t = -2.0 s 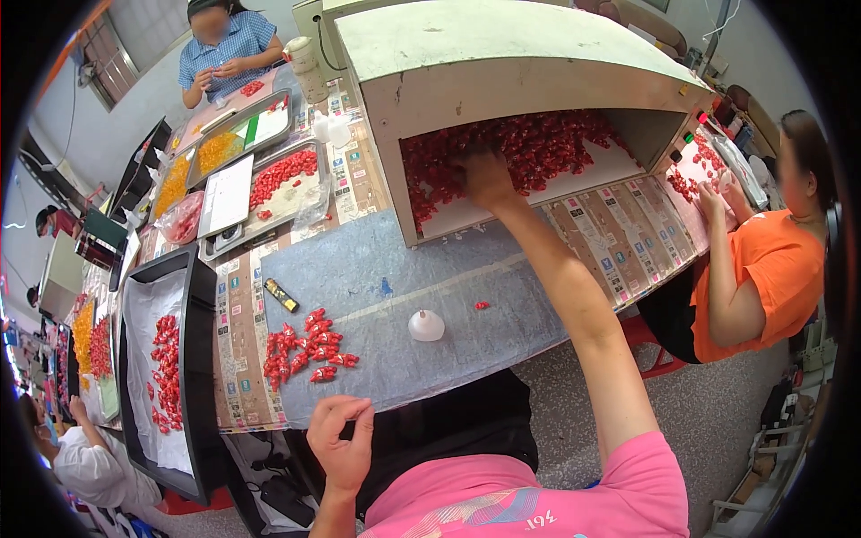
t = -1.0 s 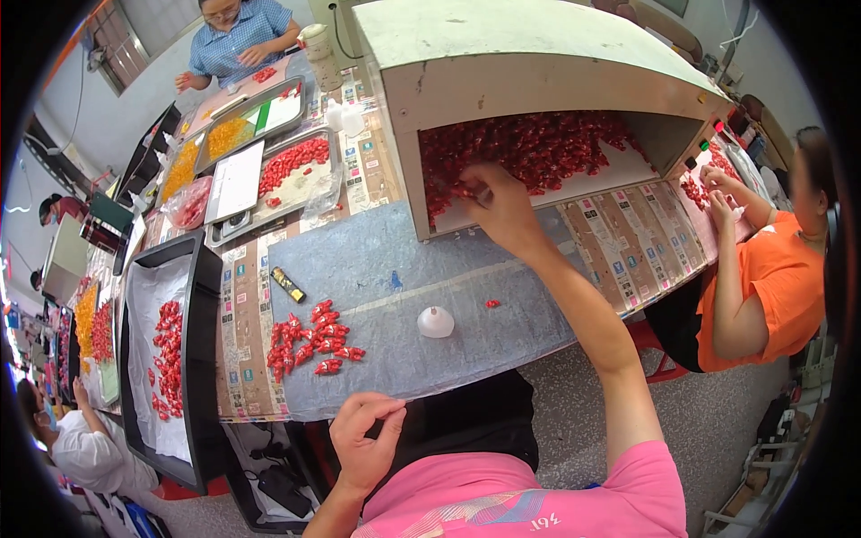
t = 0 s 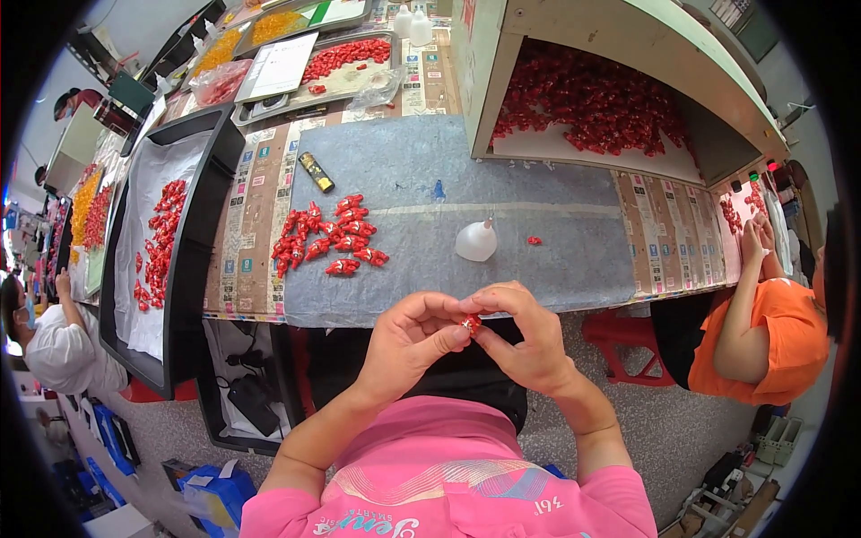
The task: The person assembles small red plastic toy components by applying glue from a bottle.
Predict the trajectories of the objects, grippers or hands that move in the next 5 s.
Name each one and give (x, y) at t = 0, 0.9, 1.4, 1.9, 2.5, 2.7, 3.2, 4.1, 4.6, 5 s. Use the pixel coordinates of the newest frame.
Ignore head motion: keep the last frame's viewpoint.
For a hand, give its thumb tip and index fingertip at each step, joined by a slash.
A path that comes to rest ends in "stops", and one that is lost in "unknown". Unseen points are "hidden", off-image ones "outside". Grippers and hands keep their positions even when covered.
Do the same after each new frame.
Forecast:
red plastic toy body: (471, 323) (433, 314) (431, 313) (437, 313) (438, 314) stops
white plastic glue bottle: (476, 241) (484, 248) (546, 300) (529, 309) (527, 307) (527, 307) (527, 310) (526, 317) stops
left hand: (461, 329)/(463, 309) (434, 332)/(438, 302) (428, 326)/(435, 302) (430, 324)/(440, 304) (432, 324)/(442, 304) (433, 323)/(442, 303) (433, 324)/(443, 304) (444, 333)/(435, 314) (444, 331)/(431, 312) (444, 334)/(439, 314)
right hand: (475, 331)/(477, 300) (486, 265)/(497, 227) (544, 316)/(553, 273) (520, 323)/(532, 290) (517, 320)/(530, 287) (519, 319)/(530, 287) (519, 322)/(531, 289) (517, 329)/(530, 297) stops

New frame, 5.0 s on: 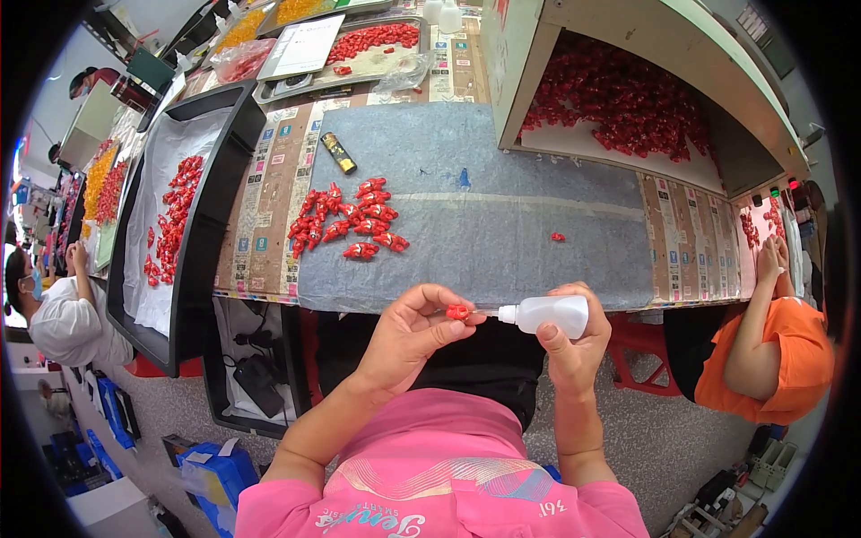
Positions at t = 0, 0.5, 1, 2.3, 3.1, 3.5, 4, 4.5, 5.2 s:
red plastic toy body: (459, 312) (462, 311) (462, 312) (457, 315) (468, 330) (470, 332) stops
white plastic glue bottle: (549, 317) (549, 318) (554, 315) (499, 234) stops
tiny red plastic piece: (557, 237) (557, 237) (557, 237) (556, 244) (481, 326) (480, 329) (481, 336) stops
left hand: (461, 327)/(457, 305) (461, 326)/(463, 303) (461, 325)/(462, 305) (452, 325)/(454, 305) (468, 344)/(458, 323) (471, 342)/(464, 326) (469, 345)/(465, 335) stops
right hand: (539, 327)/(552, 297) (542, 328)/(554, 298) (543, 325)/(558, 296) (555, 256)/(563, 244) (491, 339)/(497, 325) (487, 342)/(497, 327) stops

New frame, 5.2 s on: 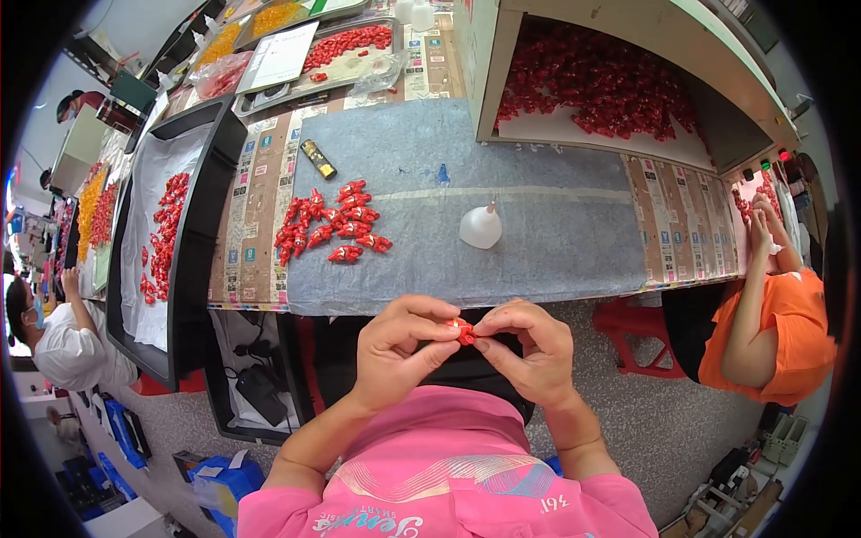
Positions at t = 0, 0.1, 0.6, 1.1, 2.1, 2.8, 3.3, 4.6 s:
left hand: (455, 346)/(453, 334) (452, 346)/(445, 334) (453, 350)/(449, 332) (454, 346)/(449, 331) (450, 346)/(448, 324) (456, 347)/(453, 326) (456, 335)/(454, 314) (453, 330)/(453, 309)

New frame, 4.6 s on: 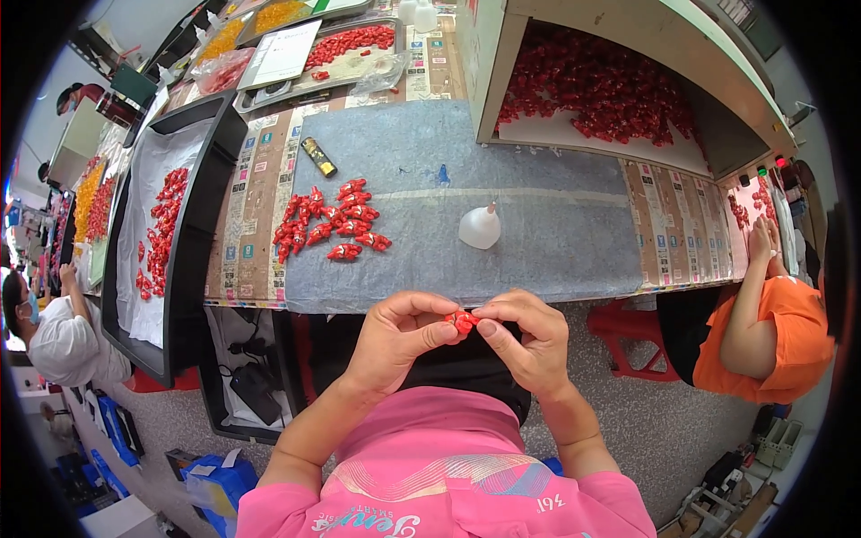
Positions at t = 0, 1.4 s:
red plastic toy body: (461, 323) (362, 220)
left hand: (452, 329)/(452, 308) (359, 232)/(356, 214)
right hand: (479, 326)/(480, 314) (591, 184)/(593, 171)

